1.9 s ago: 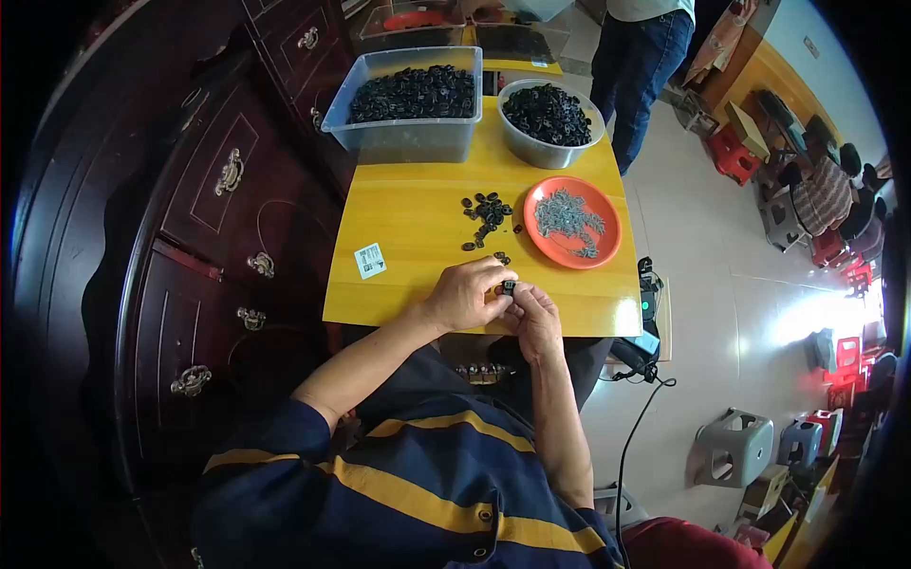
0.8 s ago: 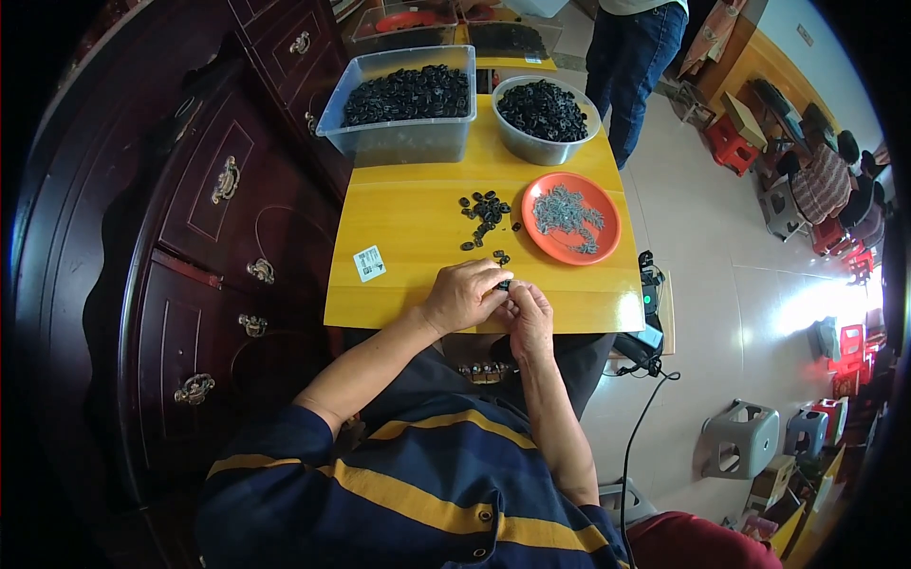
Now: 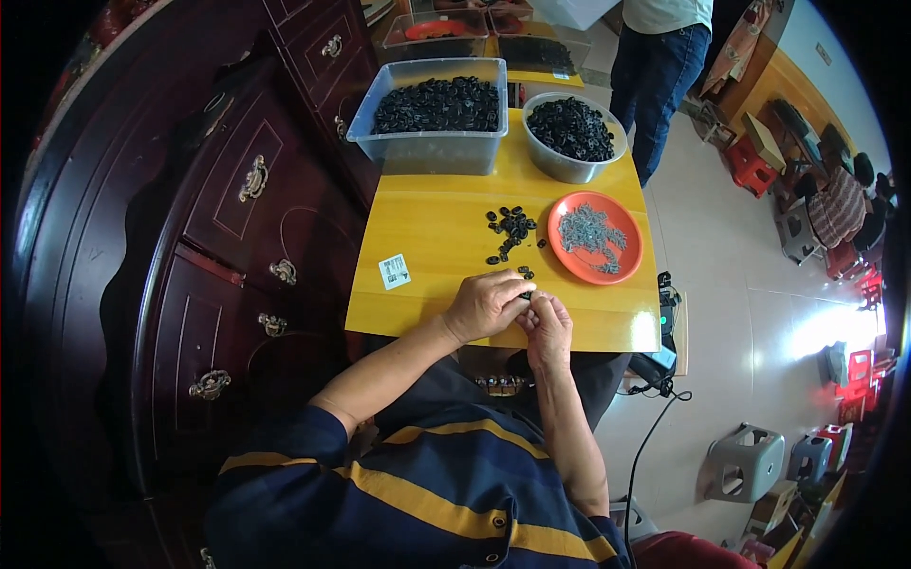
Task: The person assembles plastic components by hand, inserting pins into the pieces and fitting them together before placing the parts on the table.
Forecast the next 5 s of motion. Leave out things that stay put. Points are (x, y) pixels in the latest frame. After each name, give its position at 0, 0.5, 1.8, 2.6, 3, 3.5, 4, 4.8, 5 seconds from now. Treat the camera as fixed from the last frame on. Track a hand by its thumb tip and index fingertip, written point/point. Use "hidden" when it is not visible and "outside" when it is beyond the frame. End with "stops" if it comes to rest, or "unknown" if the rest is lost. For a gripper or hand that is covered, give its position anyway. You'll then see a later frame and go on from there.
left hand: (527, 301)/(530, 286) (527, 297)/(531, 282) (487, 191)/(489, 176) (542, 285)/(538, 281) (566, 288)/(566, 286) (577, 248)/(572, 247) (573, 250)/(573, 244) (540, 298)/(546, 296) (541, 297)/(547, 296)
right hand: (538, 294)/(532, 295) (539, 292)/(533, 294) (550, 299)/(551, 301) (558, 295)/(550, 297) (567, 298)/(564, 295) (549, 305)/(550, 300) (548, 305)/(550, 299) (557, 304)/(557, 300) (557, 303)/(557, 299)

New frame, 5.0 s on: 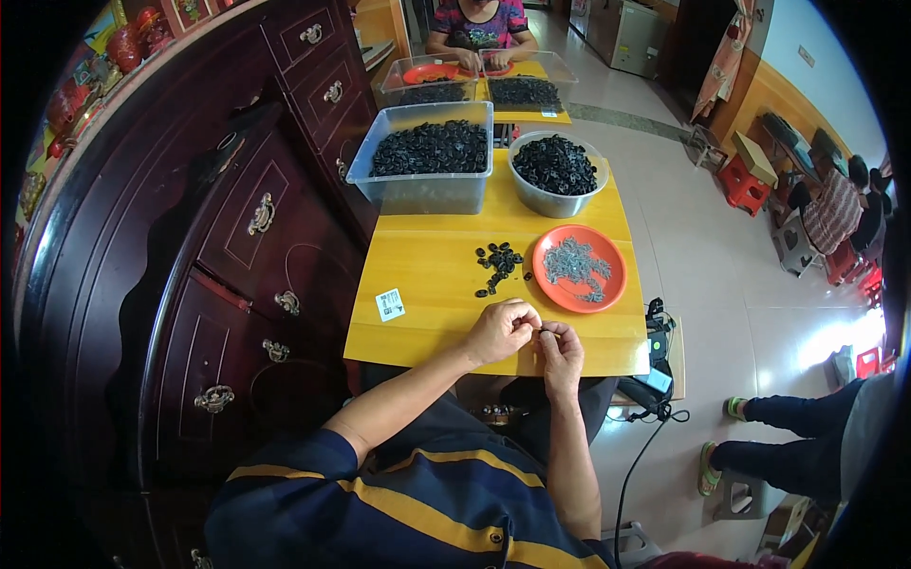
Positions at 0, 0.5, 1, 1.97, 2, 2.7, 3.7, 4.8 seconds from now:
black oval plastic cap: (481, 293) (481, 293) (481, 293) (481, 293) (481, 293) (481, 293) (486, 300) (509, 323)
left hand: (527, 326)/(534, 325) (530, 327)/(536, 317) (532, 327)/(537, 314) (529, 325)/(536, 312) (529, 326)/(536, 312) (529, 328)/(537, 315) (486, 303)/(485, 295) (507, 330)/(511, 328)

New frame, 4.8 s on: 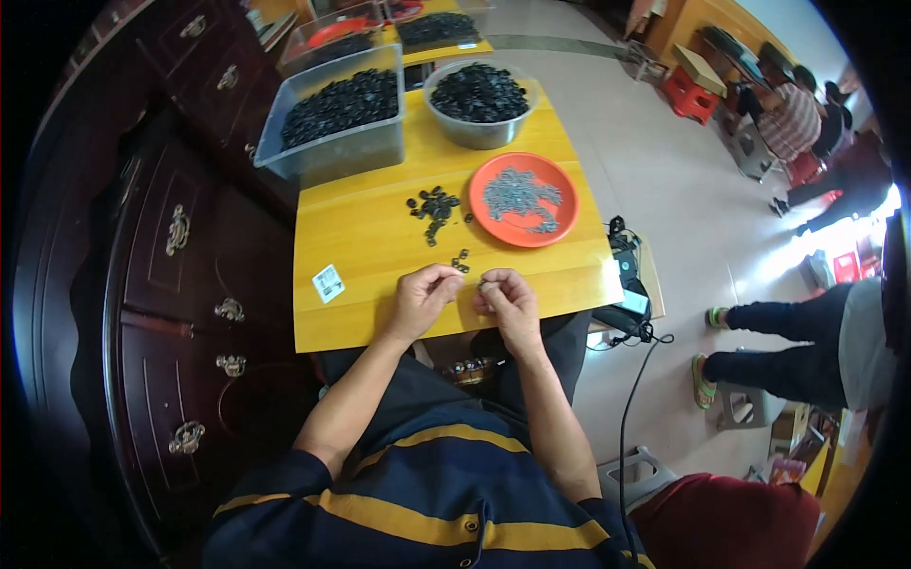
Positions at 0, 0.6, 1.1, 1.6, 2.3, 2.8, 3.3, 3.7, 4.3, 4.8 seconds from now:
black oval plastic cap: (458, 275) (450, 280) (449, 278) (465, 283) (464, 287) (466, 291) (466, 288) (471, 289) (467, 288) (469, 277)
left hand: (459, 281)/(462, 278) (452, 287)/(452, 273) (449, 286)/(449, 270) (466, 291)/(469, 275) (466, 296)/(468, 277) (467, 298)/(472, 282) (476, 298)/(472, 263) (475, 297)/(471, 279) (475, 293)/(471, 279) (471, 284)/(472, 274)

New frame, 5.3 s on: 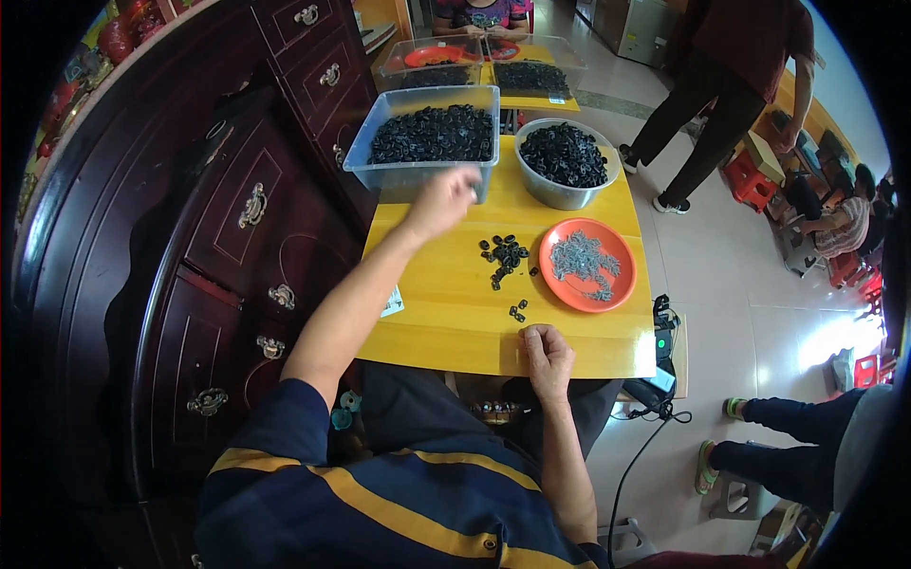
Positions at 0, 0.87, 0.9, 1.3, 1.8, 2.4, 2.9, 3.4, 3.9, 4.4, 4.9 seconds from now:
black plastic buckle base: hidden (501, 274) (501, 274) (525, 311) (551, 328) stops
small metal pin: hidden hidden hidden hidden hidden hidden (569, 251) (544, 307) (549, 321) stops
left hand: (473, 197)/(479, 182) (503, 272)/(498, 268) (504, 272)/(498, 268) (523, 305)/(518, 307) (557, 299)/(555, 297) (580, 287)/(578, 287) (564, 278)/(565, 274) (537, 319)/(541, 311) (542, 322)/(549, 311) stops
right hand: (531, 330)/(527, 334) (533, 331)/(528, 334) (533, 330)/(528, 334) (538, 325)/(534, 325) (557, 326)/(554, 326) (545, 330)/(545, 327) (548, 330)/(549, 323) (555, 328)/(556, 319) (550, 331)/(553, 323) stops

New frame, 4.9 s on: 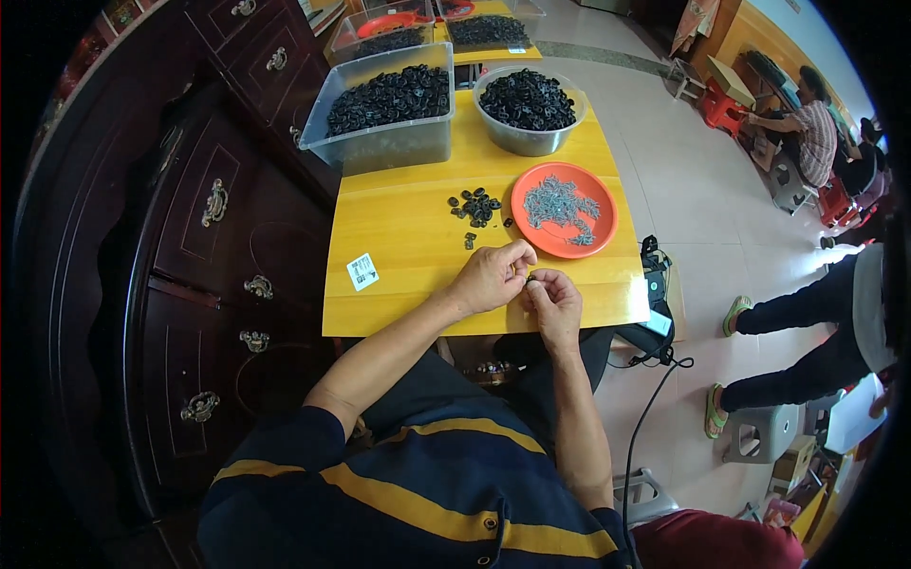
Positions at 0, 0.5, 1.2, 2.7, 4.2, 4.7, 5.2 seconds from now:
black plastic buckle base: (531, 279) (531, 277) (536, 277) (512, 286) (512, 286) (506, 289) (502, 290)
black oval plastic cap: (453, 201) (453, 201) (454, 202) (487, 275) (482, 275) (476, 275) (483, 285)
left hand: (523, 274)/(528, 261) (525, 272)/(531, 259) (445, 199)/(454, 190) (487, 278)/(495, 274) (485, 279)/(493, 271) (483, 282)/(487, 274) (486, 295)/(493, 277)
right hand: (532, 282)/(533, 276) (530, 280)/(530, 275) (536, 280)/(537, 276) (515, 287)/(516, 281) (514, 287)/(514, 285) (508, 290)/(508, 286) (504, 292)/(503, 287)

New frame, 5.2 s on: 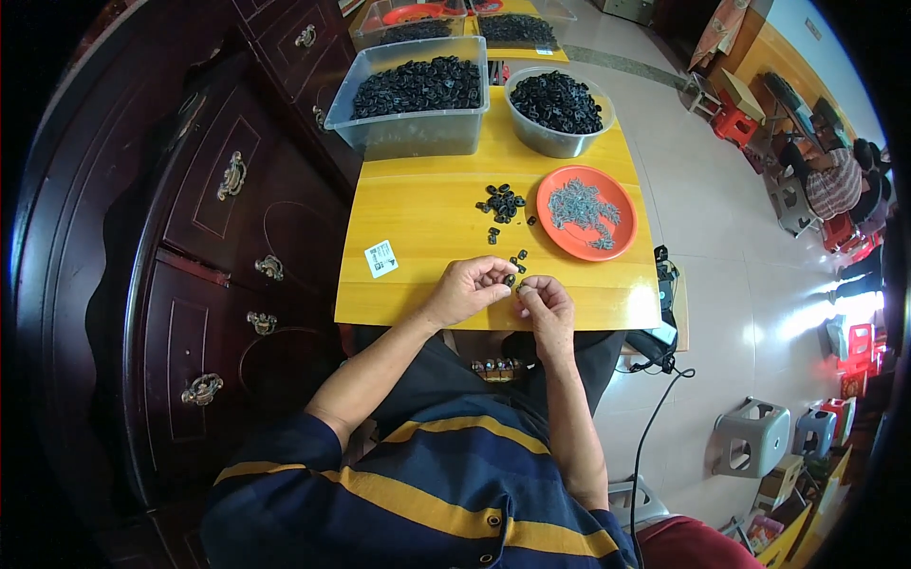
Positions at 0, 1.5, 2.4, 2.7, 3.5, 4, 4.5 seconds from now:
left hand: (506, 290)/(514, 273) (526, 295)/(529, 264) (524, 290)/(528, 275) (526, 284)/(527, 270) (446, 144)/(445, 122) (494, 198)/(493, 186) (503, 182)/(505, 171)

